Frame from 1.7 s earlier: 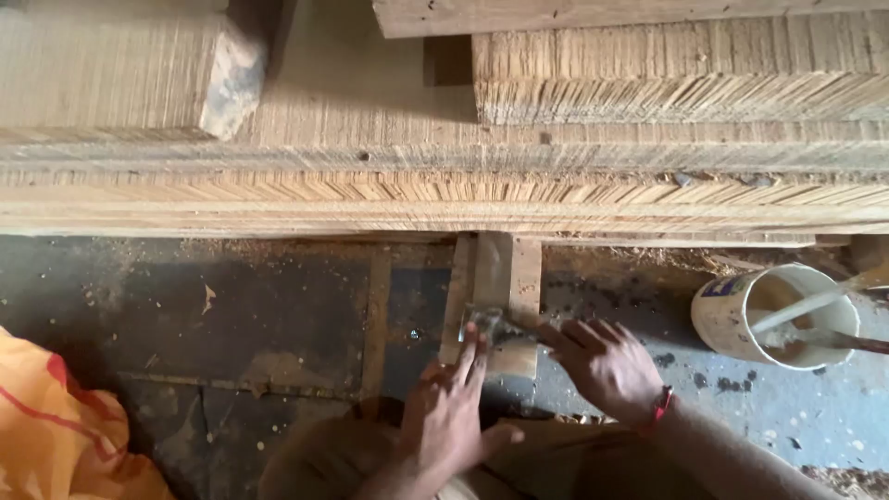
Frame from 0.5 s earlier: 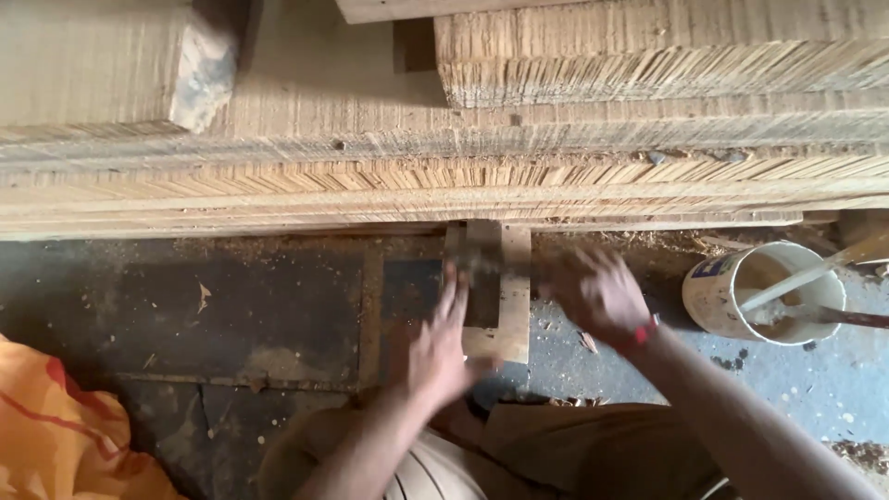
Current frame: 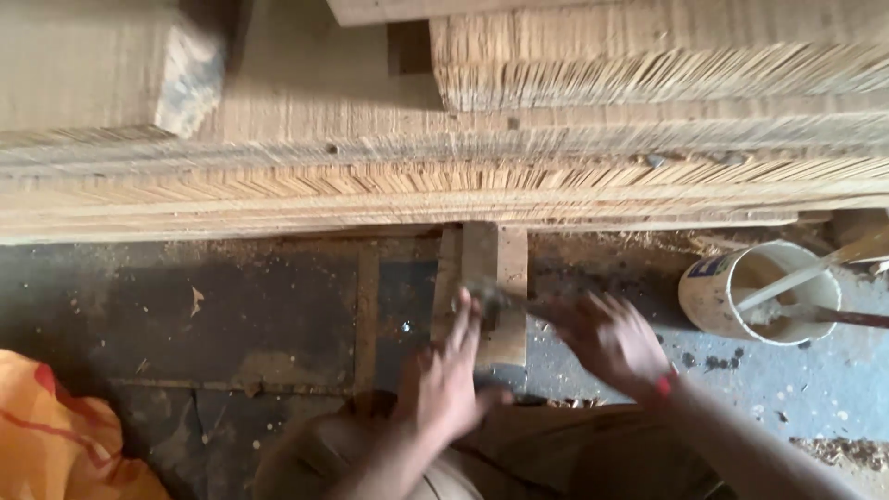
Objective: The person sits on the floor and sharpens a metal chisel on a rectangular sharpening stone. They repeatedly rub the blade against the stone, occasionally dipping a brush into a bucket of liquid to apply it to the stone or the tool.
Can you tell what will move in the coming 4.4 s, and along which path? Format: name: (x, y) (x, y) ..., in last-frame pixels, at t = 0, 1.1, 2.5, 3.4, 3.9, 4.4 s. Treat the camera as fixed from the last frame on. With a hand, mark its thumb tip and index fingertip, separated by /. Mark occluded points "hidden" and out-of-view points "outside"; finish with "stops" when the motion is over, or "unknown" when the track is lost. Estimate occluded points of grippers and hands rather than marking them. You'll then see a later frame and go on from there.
wide metal chisel with wooden handle: (522, 306) (520, 257) (520, 252) (535, 279) (538, 275) (535, 292)
left hand: (510, 397)/(469, 297) (500, 362)/(458, 266) (501, 349)/(459, 268) (516, 366)/(486, 268) (520, 366)/(478, 271) (509, 370)/(465, 292)
right hand: (556, 329)/(558, 298) (545, 294)/(528, 270) (545, 293)/(537, 266) (571, 318)/(566, 285) (565, 301)/(576, 289) (564, 306)/(575, 274)

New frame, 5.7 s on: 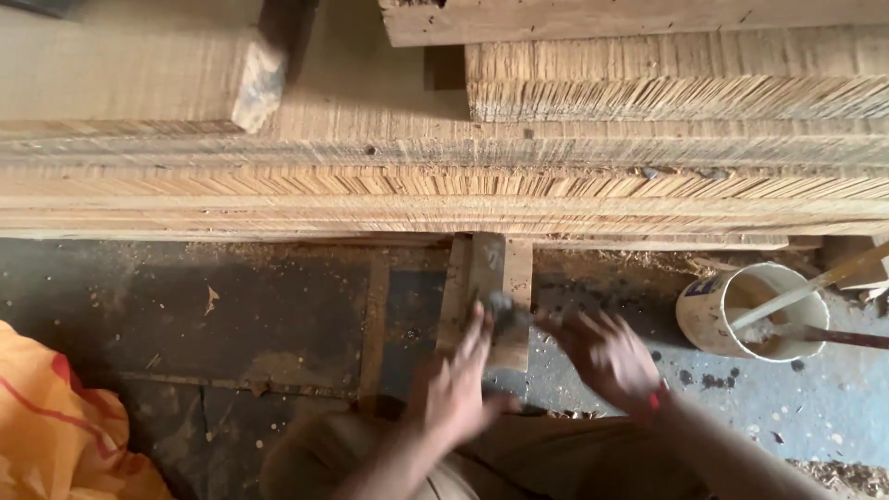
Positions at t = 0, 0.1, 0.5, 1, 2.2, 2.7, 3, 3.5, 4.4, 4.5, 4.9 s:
wide metal chisel with wooden handle: (529, 319) (532, 334) (533, 331) (528, 331) (539, 280) outside outside outside outside outside outside
left hand: (517, 403)/(481, 311) (514, 414)/(482, 321) (517, 417)/(483, 316) (517, 411)/(477, 318) (521, 331)/(493, 253) outside/(526, 480) outside outside outside outside outside
right hand: (570, 338)/(541, 313) (576, 341)/(542, 315) (569, 342)/(545, 319) (563, 334)/(539, 313) (573, 312)/(563, 279) outside outside outside outside outside outside

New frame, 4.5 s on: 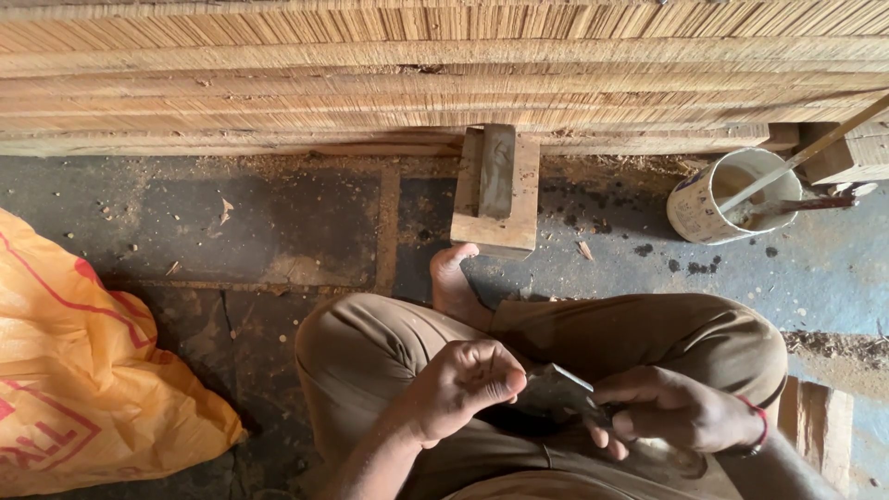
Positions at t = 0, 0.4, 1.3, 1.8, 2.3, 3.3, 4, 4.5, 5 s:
wide metal chisel with wooden handle: (590, 410) (594, 416) (810, 456) (806, 452) (757, 326) (528, 179) (531, 162) (531, 173) (532, 177)
left hand: (523, 384)/(514, 389) (547, 365)/(504, 392) (721, 215)/(709, 209) (738, 205)/(719, 205) (541, 153)/(536, 163) (521, 251)/(506, 186) (526, 241)/(503, 159) (519, 253)/(505, 169) (521, 261)/(504, 173)
right hand: (618, 422)/(586, 413) (617, 429)/(571, 428) (843, 474)/(810, 450) (835, 468)/(816, 446) (786, 339)/(753, 320) (533, 190)/(528, 175) (533, 175)/(512, 158) (528, 183)/(510, 164) (526, 191)/(516, 174)

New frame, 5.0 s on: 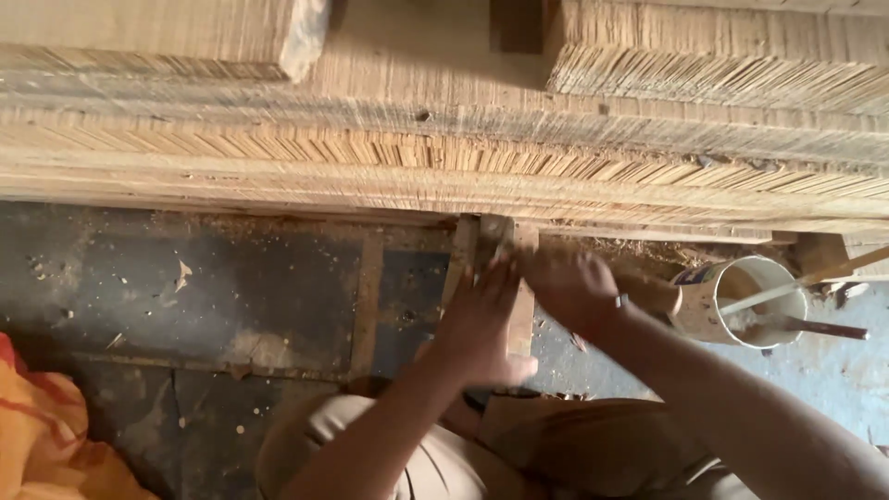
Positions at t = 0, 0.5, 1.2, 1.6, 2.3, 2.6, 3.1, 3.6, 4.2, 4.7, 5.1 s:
wide metal chisel with wooden handle: (542, 267) (540, 308) (536, 247) (536, 255) (540, 289) (540, 252) (541, 258) (536, 249) (540, 326) (541, 324) (543, 302)
left hand: (531, 373)/(513, 267) (522, 392)/(503, 293) (512, 348)/(516, 252) (524, 355)/(511, 258) (521, 384)/(505, 283) (521, 343)/(511, 247) (518, 340)/(513, 247) (516, 348)/(502, 256) (512, 399)/(501, 305) (517, 402)/(510, 309) (522, 382)/(513, 287)
right hand: (533, 275)/(521, 254) (524, 295)/(519, 270) (531, 274)/(527, 257) (531, 265)/(515, 237) (532, 296)/(520, 268) (529, 262)/(522, 237) (534, 257)/(525, 230) (526, 265)/(513, 236) (527, 313)/(518, 284) (535, 328)/(529, 295) (535, 299)/(528, 272)

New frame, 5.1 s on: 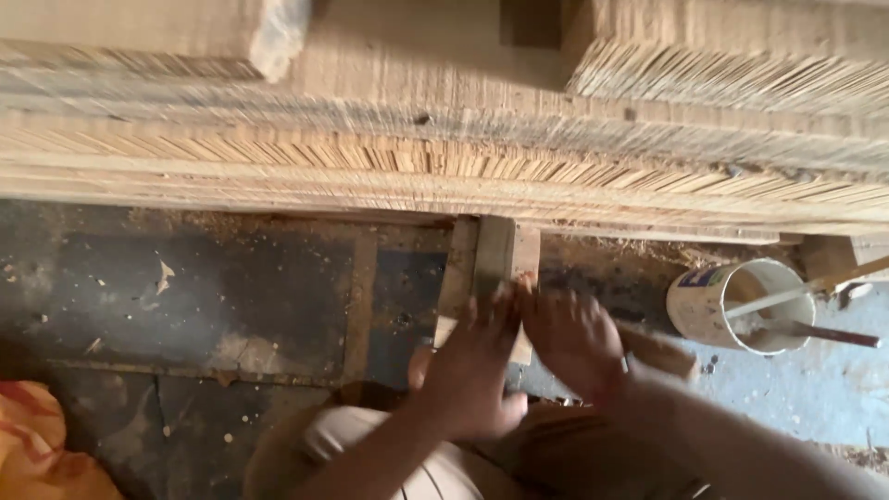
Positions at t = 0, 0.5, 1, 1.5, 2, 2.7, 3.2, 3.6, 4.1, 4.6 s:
wide metal chisel with wooden handle: (547, 311) (543, 319) (542, 332) (540, 335) (552, 305) (548, 263) (544, 285) (542, 269) (551, 260) (544, 290)
left hand: (524, 396)/(517, 296) (519, 407)/(502, 302) (518, 426)/(505, 309) (512, 422)/(504, 316) (531, 408)/(515, 300) (531, 364)/(514, 260) (519, 378)/(514, 276) (520, 359)/(511, 259) (525, 349)/(514, 252) (521, 379)/(507, 277)
right hand: (538, 308)/(531, 279) (530, 307)/(517, 278) (526, 321)/(522, 294) (524, 319)/(521, 291) (543, 312)/(529, 283) (541, 271)/(534, 248) (535, 286)/(533, 269) (532, 270)/(529, 250) (537, 272)/(531, 248) (525, 291)/(529, 277)

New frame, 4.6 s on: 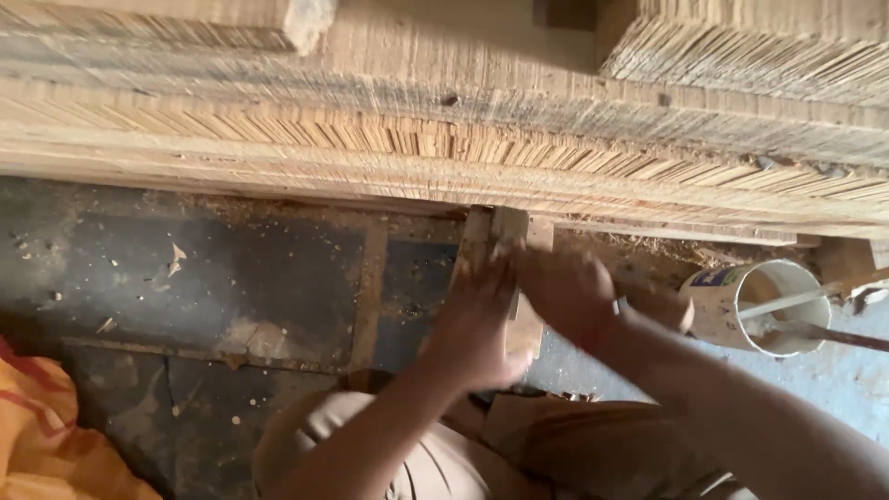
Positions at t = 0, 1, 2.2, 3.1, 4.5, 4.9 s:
wide metal chisel with wooden handle: (547, 274) (556, 279) (551, 248) (545, 238) (555, 238) (545, 264)
left hand: (523, 360)/(512, 260) (563, 375)/(521, 268) (513, 328)/(523, 229) (508, 324)/(508, 226) (512, 324)/(521, 238) (519, 352)/(511, 252)
right hand: (528, 275)/(532, 261) (540, 279)/(526, 260) (542, 248)/(537, 227) (524, 238)/(528, 235) (536, 246)/(535, 225) (527, 268)/(529, 249)

